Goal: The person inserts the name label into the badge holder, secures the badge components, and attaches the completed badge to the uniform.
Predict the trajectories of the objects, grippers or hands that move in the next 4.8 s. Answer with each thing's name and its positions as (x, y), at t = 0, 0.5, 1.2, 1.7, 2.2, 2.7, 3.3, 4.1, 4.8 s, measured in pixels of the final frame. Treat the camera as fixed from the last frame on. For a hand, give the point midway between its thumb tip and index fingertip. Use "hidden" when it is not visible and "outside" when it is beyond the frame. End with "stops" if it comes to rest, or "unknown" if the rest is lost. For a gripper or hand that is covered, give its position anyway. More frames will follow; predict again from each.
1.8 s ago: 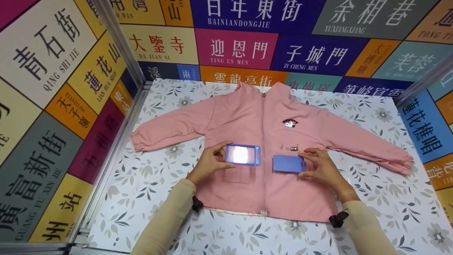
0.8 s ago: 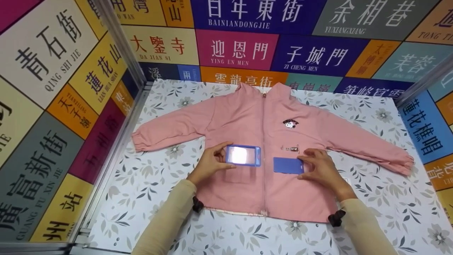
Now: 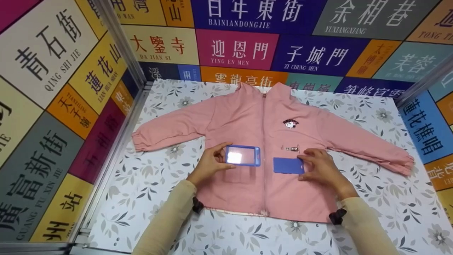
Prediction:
right hand: (302, 164) (305, 156) (329, 160) (345, 172) (349, 177) (351, 177) (351, 178) (354, 176) (359, 175)

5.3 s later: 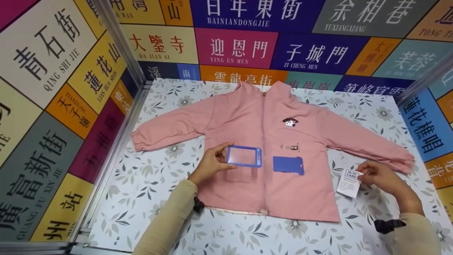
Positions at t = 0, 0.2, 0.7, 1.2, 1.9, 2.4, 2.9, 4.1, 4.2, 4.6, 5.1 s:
blue badge holder frame with clear window: (244, 156) (244, 156) (245, 156) (249, 156) (253, 156) stops
white printed name card: (349, 182) (349, 178) (330, 164) (306, 154) (283, 155) (276, 156) (271, 157) (264, 156) stops
left hand: (240, 152) (240, 152) (241, 151) (246, 152) (250, 151) stops
right hand: (362, 171) (363, 168) (344, 155) (319, 150) (295, 151) (287, 153) (283, 155) (277, 155) stops

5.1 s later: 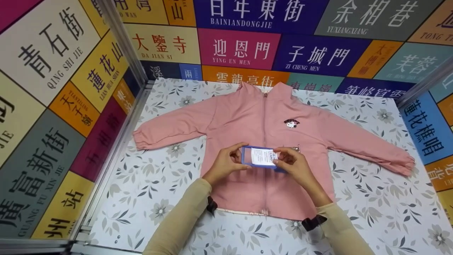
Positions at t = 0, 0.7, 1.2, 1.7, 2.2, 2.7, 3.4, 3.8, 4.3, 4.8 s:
blue badge holder frame with clear window: (258, 156) (259, 156) (259, 156) (259, 156) (259, 155) (255, 155) (250, 156) stops
solid blue badge back cover: (280, 170) (280, 170) (280, 170) (280, 170) (280, 170) (280, 170) (280, 170) (280, 170) (292, 164) (290, 165)
white printed name card: (264, 157) (263, 156) (261, 156) (260, 156) (259, 155) (255, 155) (250, 156) stops
left hand: (254, 152) (254, 152) (255, 152) (255, 152) (254, 151) (251, 151) (245, 152) stops
right hand: (278, 153) (276, 153) (275, 152) (274, 152) (275, 151) (283, 152) (299, 160) (304, 164) stops

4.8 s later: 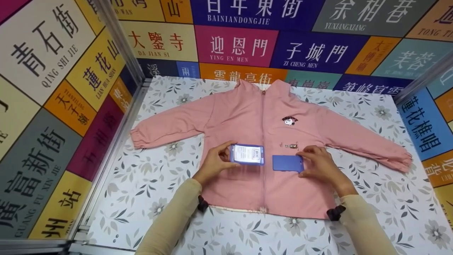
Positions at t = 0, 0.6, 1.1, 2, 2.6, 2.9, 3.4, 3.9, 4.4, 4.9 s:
solid blue badge back cover: (287, 163) (290, 154) (284, 155) (279, 156) (276, 156) (277, 156) (278, 157) (276, 157) (273, 158) (268, 158)
right hand: (301, 161) (305, 153) (296, 154) (293, 155) (291, 154) (291, 155) (293, 155) (290, 155) (287, 155) (282, 156)

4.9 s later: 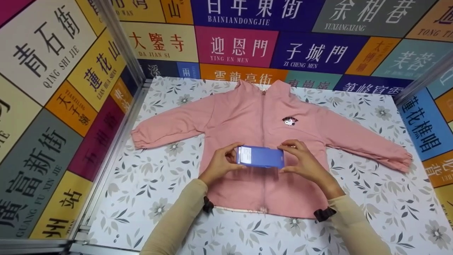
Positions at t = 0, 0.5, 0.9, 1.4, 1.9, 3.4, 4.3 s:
solid blue badge back cover: (268, 157) (264, 157) (262, 156) (261, 156) (259, 157) stops

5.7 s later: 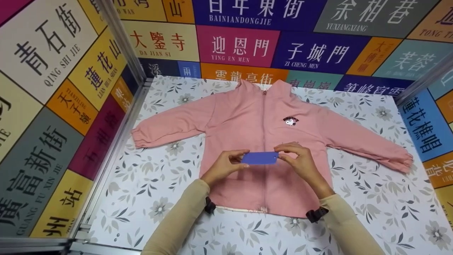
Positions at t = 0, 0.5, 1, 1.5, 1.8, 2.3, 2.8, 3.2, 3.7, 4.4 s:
blue badge holder frame with clear window: (259, 159) (262, 154) (262, 153) (263, 154) (263, 153) stops
right hand: (281, 149) (283, 148) (283, 146) (283, 144) (283, 144) (285, 138) (300, 137) (301, 141) stops

